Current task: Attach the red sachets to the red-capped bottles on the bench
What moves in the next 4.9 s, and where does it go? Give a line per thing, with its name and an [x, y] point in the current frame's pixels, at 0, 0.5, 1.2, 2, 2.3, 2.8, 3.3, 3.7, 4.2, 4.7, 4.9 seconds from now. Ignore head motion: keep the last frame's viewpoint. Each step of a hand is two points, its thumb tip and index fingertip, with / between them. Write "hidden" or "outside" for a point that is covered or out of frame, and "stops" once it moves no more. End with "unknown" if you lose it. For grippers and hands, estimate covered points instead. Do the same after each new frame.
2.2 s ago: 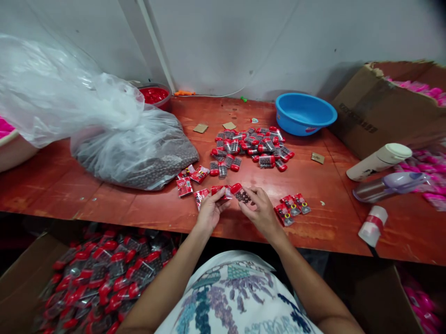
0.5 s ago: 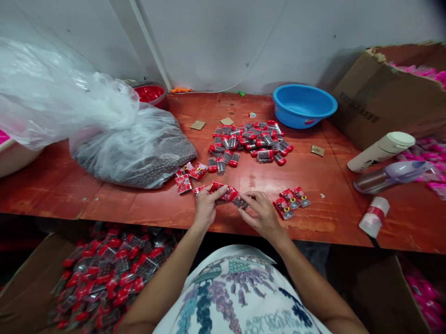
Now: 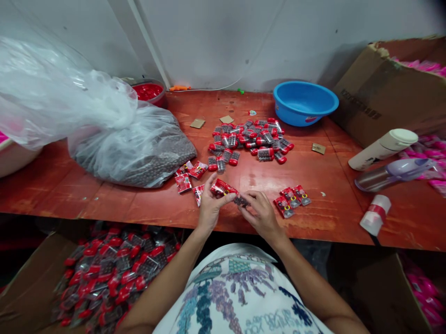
red-capped bottle: [238, 198] [244, 198] [251, 200] [296, 198] hidden hidden hidden hidden hidden hidden hidden
red sachet: [224, 188] [227, 190] [234, 193] [286, 189] hidden hidden hidden hidden hidden hidden hidden
red-capped bottle: [234, 158] [234, 158] [234, 158] [234, 158] [234, 158] [231, 160] [241, 197] [242, 202] [246, 199] [242, 202] [242, 202]
red sachet: hidden hidden hidden hidden hidden hidden [200, 193] [200, 190] [219, 195] [221, 190] [226, 190]
left hand: [233, 195]/[218, 174] [237, 197]/[225, 178] [245, 200]/[232, 178] [218, 193]/[215, 190] [199, 195]/[194, 191] [196, 194]/[195, 192] [193, 194]/[194, 189] [205, 193]/[198, 190] [224, 192]/[223, 192] [231, 193]/[227, 190] [233, 196]/[228, 190]
right hand: [243, 207]/[239, 194] [242, 206]/[243, 193] [242, 206]/[247, 194] [288, 200]/[293, 193] [276, 193]/[280, 185] [231, 163]/[234, 159] [245, 201]/[240, 194] [242, 200]/[242, 199] [247, 205]/[247, 195] [241, 208]/[242, 196] [241, 208]/[240, 196]

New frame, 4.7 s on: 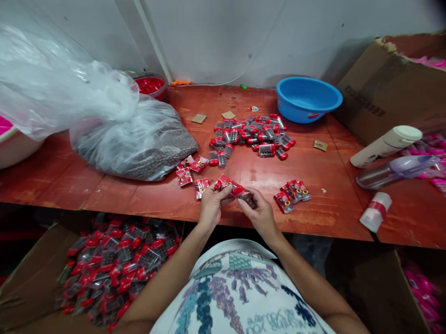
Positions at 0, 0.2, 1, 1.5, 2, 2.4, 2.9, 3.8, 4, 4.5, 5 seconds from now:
red sachet: [222, 184] [227, 184] [228, 188] [231, 187] [233, 186] [234, 182] [237, 186] [270, 195] stops
red-capped bottle: [228, 150] [228, 150] [228, 150] [228, 150] [228, 150] [228, 150] [228, 150] [228, 150] [227, 151] [235, 177] [235, 192]
red sachet: hidden hidden hidden hidden hidden hidden hidden hidden [197, 182] [204, 176] [215, 179]
red sachet: hidden hidden hidden hidden hidden hidden hidden hidden hidden [196, 179] [208, 181]
left hand: [232, 186]/[228, 184] [234, 189]/[229, 183] [241, 196]/[230, 175] [241, 193]/[233, 182] [242, 195]/[236, 185] [240, 191]/[227, 176] [244, 195]/[235, 175] [198, 190]/[195, 185] [195, 189]/[193, 184] [207, 183]/[203, 181] [217, 184]/[215, 182]
right hand: [241, 201]/[242, 190] [242, 201]/[240, 190] [242, 204]/[244, 196] [244, 202]/[245, 196] [244, 200]/[246, 195] [243, 202]/[245, 191] [247, 207]/[247, 189] [239, 171]/[235, 170] [225, 152]/[230, 146] [236, 179]/[233, 175] [238, 197]/[236, 191]

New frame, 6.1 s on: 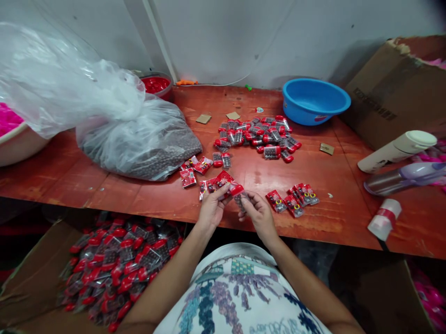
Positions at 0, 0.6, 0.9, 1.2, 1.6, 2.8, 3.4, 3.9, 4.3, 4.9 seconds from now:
red-capped bottle: [239, 196] [243, 195] [246, 196] [247, 199] [248, 196] [251, 197] [256, 196] hidden hidden hidden
red sachet: [225, 180] [230, 183] [232, 185] [236, 184] [239, 183] [241, 184] [248, 188] hidden hidden hidden
red-capped bottle: [226, 161] [226, 161] [226, 161] [226, 161] [226, 161] [226, 161] [226, 161] [226, 161] [226, 161] [237, 182]
red sachet: [215, 184] [217, 185] [219, 184] [222, 185] [226, 186] [229, 186] [235, 192] [223, 191] [206, 186] [209, 183]
left hand: [229, 185]/[225, 183] [238, 191]/[230, 185] [240, 194]/[229, 184] [244, 195]/[234, 185] [244, 192]/[236, 184] [248, 194]/[237, 184] [249, 195]/[243, 184] [228, 187]/[227, 185] [209, 185]/[206, 182] [210, 181]/[208, 180]
right hand: [244, 200]/[241, 194] [246, 201]/[243, 191] [246, 204]/[242, 193] [250, 201]/[249, 192] [250, 201]/[250, 195] [249, 203]/[250, 191] [253, 204]/[253, 194] [279, 189]/[280, 183] [224, 167]/[222, 163] [234, 187]/[233, 175]

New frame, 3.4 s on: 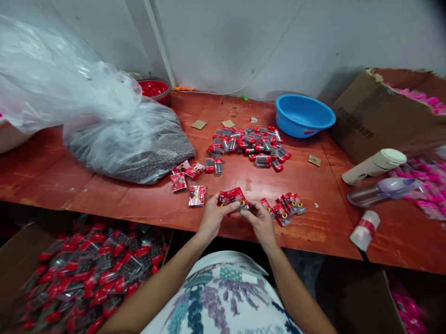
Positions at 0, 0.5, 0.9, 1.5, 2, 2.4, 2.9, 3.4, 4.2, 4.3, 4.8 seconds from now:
red-capped bottle: [218, 167] [218, 167] [216, 167] [226, 189] [224, 201] [225, 198] [228, 202] [229, 200] [240, 203] [239, 205] [269, 204]
red sachet: [224, 199] [212, 198] [196, 192] [199, 188] [207, 189] [207, 187] [211, 187] [215, 188] [225, 195] [225, 196] [261, 195]
left hand: [238, 203]/[233, 191] [218, 194]/[217, 191] [198, 191]/[196, 187] [200, 187]/[199, 185] [209, 188]/[206, 186] [215, 191]/[209, 185] [223, 197]/[215, 186] [224, 197]/[213, 176] [233, 204]/[222, 181] [233, 204]/[222, 181] [214, 196]/[210, 189]
right hand: [242, 211]/[242, 201] [267, 198]/[269, 192] [215, 174]/[214, 169] [223, 194]/[223, 181] [221, 206]/[220, 189] [223, 207]/[222, 189] [227, 209]/[224, 195] [229, 208]/[226, 197] [234, 210]/[237, 195] [234, 213]/[237, 196] [269, 209]/[271, 202]

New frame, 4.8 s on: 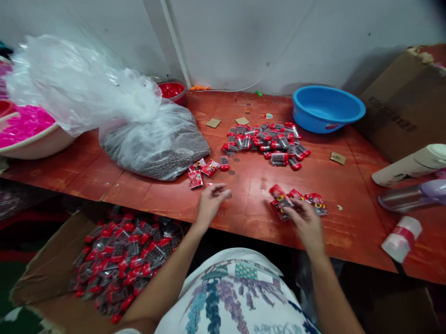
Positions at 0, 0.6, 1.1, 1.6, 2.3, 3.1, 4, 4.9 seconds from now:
red-capped bottle: [224, 163] [223, 164] [244, 198] [247, 201] [244, 206] [247, 207] [255, 207] hidden
red sachet: hidden [209, 190] [212, 186] [224, 192] [229, 191] [234, 192] [246, 198] hidden
left hand: [230, 194]/[226, 187] [204, 193]/[202, 195] [215, 189]/[212, 187] [231, 189]/[230, 190] [237, 194]/[231, 190] [245, 203]/[239, 184] [256, 209]/[246, 189] [209, 190]/[207, 189]
right hand: [287, 209]/[288, 201] [231, 169]/[221, 161] [246, 201]/[244, 198] [249, 209]/[247, 199] [248, 213]/[242, 199] [248, 214]/[245, 205] [253, 216]/[251, 200] [273, 162]/[275, 154]

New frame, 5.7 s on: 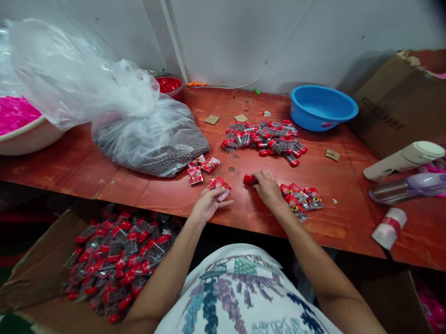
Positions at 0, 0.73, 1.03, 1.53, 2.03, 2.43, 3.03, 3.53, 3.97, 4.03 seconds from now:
red-capped bottle: [251, 180] [249, 194] [253, 193] [250, 194] [249, 193] [250, 194] [247, 196] [251, 196] stops
red sachet: [221, 186] [229, 186] [233, 184] [232, 190] [232, 186] [229, 185] [229, 184] [236, 181] [238, 181] [240, 182]
left hand: [226, 190]/[224, 187] [234, 186]/[231, 186] [235, 186]/[234, 185] [236, 184]/[233, 184] [239, 185]/[238, 186] [237, 184]/[235, 186] [239, 185]/[237, 187] [244, 189]/[241, 185] [247, 191]/[241, 185] [249, 192]/[243, 186]
right hand: [256, 184]/[251, 176] [249, 200]/[251, 190] [250, 199]/[254, 188] [249, 201]/[252, 191] [249, 199]/[254, 191] [251, 199]/[255, 191] [246, 201]/[250, 192] [248, 202]/[250, 191] stops

